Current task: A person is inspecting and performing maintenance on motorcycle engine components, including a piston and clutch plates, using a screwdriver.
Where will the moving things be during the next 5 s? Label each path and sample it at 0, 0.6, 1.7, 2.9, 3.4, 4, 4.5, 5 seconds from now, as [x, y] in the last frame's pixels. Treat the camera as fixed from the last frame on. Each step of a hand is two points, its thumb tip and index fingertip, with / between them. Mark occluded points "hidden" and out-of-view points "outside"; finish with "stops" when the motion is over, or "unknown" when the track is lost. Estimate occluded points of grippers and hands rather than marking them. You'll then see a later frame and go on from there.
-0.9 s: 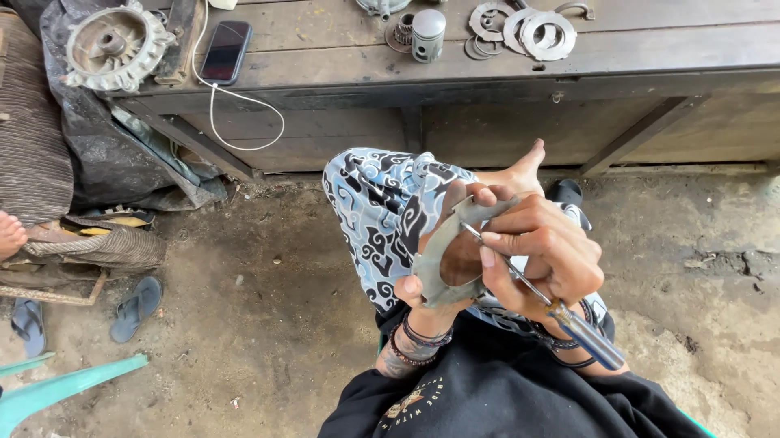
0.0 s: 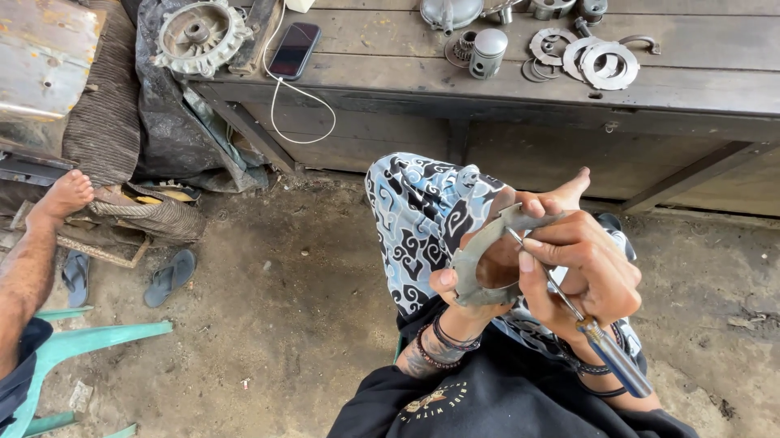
screwdriver with blue and yellow handle: [583, 320] [585, 319] [582, 319] [601, 324] [600, 320] stops
left hand: [448, 271]/[510, 209] [453, 280]/[515, 203] [463, 292]/[505, 200] [473, 287]/[508, 203] [462, 294]/[494, 201] [466, 292]/[505, 206] [470, 297]/[506, 224] [463, 295]/[506, 205]
right hand: [525, 246]/[531, 256] [529, 246]/[534, 255] [526, 262]/[528, 248] [529, 277]/[523, 256] [523, 265]/[519, 254] stops

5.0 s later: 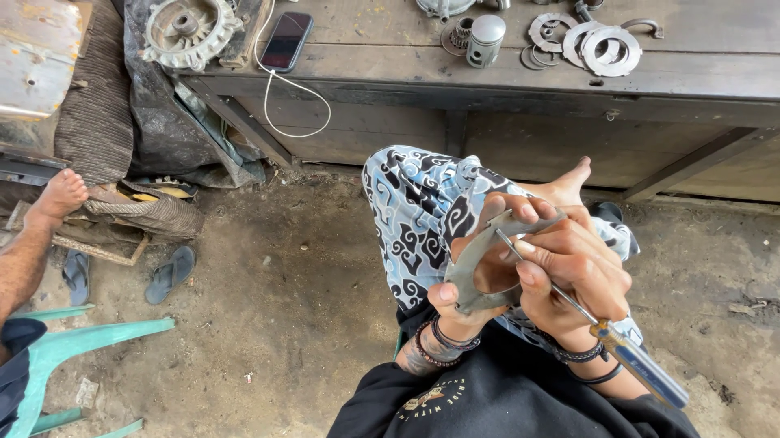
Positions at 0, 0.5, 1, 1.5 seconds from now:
left hand: [460, 293]/[503, 201] [458, 293]/[509, 205] [465, 295]/[510, 204] [474, 314]/[522, 230]

